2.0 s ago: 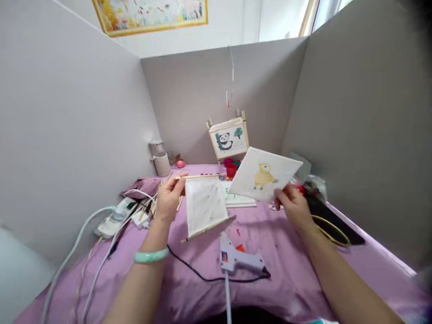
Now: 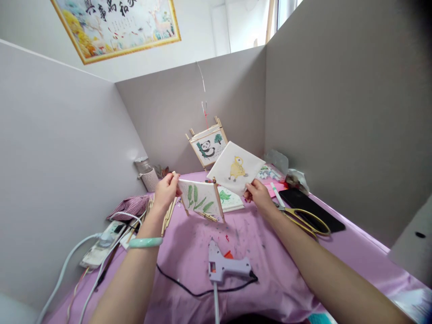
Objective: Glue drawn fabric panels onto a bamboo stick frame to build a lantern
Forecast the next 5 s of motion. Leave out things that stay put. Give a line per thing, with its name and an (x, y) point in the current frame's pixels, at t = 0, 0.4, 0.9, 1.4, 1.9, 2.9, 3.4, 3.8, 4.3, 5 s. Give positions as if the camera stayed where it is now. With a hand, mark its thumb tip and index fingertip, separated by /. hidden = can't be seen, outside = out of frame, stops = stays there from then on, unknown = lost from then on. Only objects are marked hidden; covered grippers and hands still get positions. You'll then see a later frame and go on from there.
white panel with yellow bird drawing: (236, 168) (239, 178) (232, 189) (232, 190) (235, 188) (232, 190) (233, 190) (234, 189) (230, 197) (205, 193)
leaf-drawing panel with bamboo sticks: (200, 200) (202, 200) (201, 198) (203, 198) (202, 199) (179, 236) (189, 231) (189, 228) (181, 235) (173, 237)
left hand: (179, 175)/(182, 178) (182, 173)/(185, 176) (183, 174)/(180, 167) (187, 173)/(187, 167) (184, 172)/(176, 163) (146, 216)/(149, 212) (164, 218)/(165, 216) (167, 212)/(166, 210) (153, 220)/(156, 217) (144, 227)/(146, 223)
right hand: (244, 184)/(246, 186) (255, 181)/(252, 180) (247, 188)/(243, 188) (246, 190)/(244, 190) (248, 188)/(245, 187) (246, 188)/(242, 187) (248, 188)/(245, 190) (250, 188)/(246, 188) (239, 204)/(240, 203) (213, 200)/(217, 200)

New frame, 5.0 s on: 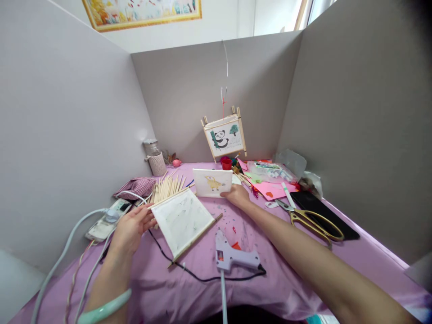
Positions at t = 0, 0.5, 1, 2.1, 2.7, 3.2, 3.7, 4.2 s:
white panel with yellow bird drawing: (213, 184) (251, 162) (257, 171) (183, 174) (194, 168) (201, 175) (215, 183) (205, 180)
leaf-drawing panel with bamboo sticks: (183, 221) (197, 209) (214, 209) stops
lavender hot glue gun: (234, 257) (234, 257) (234, 257) (231, 256) (246, 258) (230, 252) stops
left hand: (153, 208)/(155, 204) (169, 194)/(172, 190) (195, 189)/(198, 188) (161, 181)/(170, 181) (175, 172)/(182, 171) (182, 179)/(188, 177) (195, 186)/(199, 190) (189, 189)/(191, 197)
right hand: (222, 191)/(225, 192) (252, 183)/(258, 190) (259, 186)/(260, 194) (239, 280)/(233, 257) (258, 265)/(245, 246) (234, 211)/(231, 205) (232, 196)/(239, 205) (231, 210)/(236, 208)

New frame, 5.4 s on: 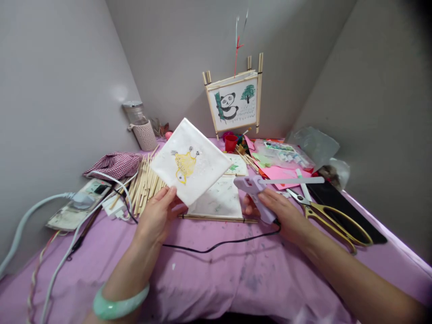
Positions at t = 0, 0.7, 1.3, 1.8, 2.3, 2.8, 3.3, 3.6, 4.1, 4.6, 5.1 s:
white panel with yellow bird drawing: (189, 162) (175, 128) (172, 135) (171, 134) (172, 135) (174, 136) stops
lavender hot glue gun: (257, 193) (265, 210) (219, 221) (216, 220) (216, 221) (219, 221) (225, 221) (231, 223) (240, 225) (246, 226) (252, 228)
left hand: (181, 186)/(182, 183) (167, 165)/(171, 168) (165, 168)/(167, 171) (163, 169)/(165, 172) (163, 169)/(166, 172) (163, 169)/(166, 174) (164, 169)/(167, 172) (165, 170)/(168, 174) (166, 169)/(169, 173) stops
right hand: (256, 195)/(251, 200) (253, 212)/(244, 223) (203, 218)/(209, 241) (201, 220)/(206, 242) (199, 220)/(208, 243) (202, 220)/(210, 243) (210, 222)/(217, 246) (216, 222)/(223, 247) (224, 222)/(233, 250) (231, 223)/(240, 251) (236, 223)/(249, 255)

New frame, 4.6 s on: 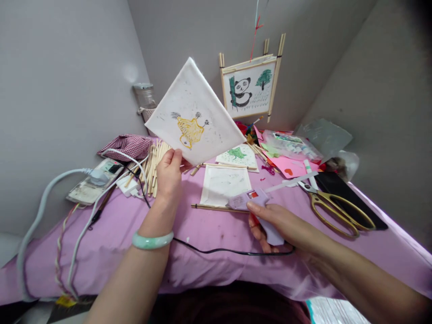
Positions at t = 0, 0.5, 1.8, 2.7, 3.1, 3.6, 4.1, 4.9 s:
white panel with yellow bird drawing: (193, 118) (193, 119) (193, 119) (195, 120) (195, 120) (196, 121) (219, 142) (237, 169)
lavender hot glue gun: (257, 207) (263, 209) (286, 215) (297, 218) (298, 219) (288, 215) (288, 235) (285, 242)
left hand: (183, 149)/(186, 152) (185, 149)/(186, 153) (186, 149)/(188, 154) (187, 150)/(189, 153) (187, 150)/(188, 153) (187, 151)/(189, 154) (198, 156)/(200, 160) (207, 175)/(206, 184)
right hand: (244, 202)/(251, 227) (250, 202)/(260, 231) (273, 207)/(281, 236) (284, 210)/(295, 246) (285, 210)/(296, 248) (278, 210)/(280, 238) (282, 247)/(299, 252) (264, 188)/(273, 200)

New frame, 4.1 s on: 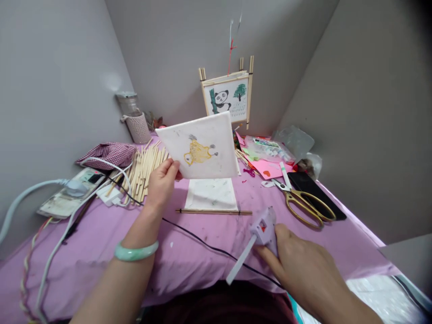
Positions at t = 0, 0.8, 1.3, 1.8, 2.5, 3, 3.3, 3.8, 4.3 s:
white panel with yellow bird drawing: (200, 148) (217, 173) (215, 183) stops
left hand: (180, 163)/(183, 167) (189, 180)/(189, 189) (191, 191)/(191, 194) unknown
right hand: (260, 243)/(275, 246) (241, 190)/(250, 200) (240, 195)/(249, 205) (239, 198)/(248, 208) stops

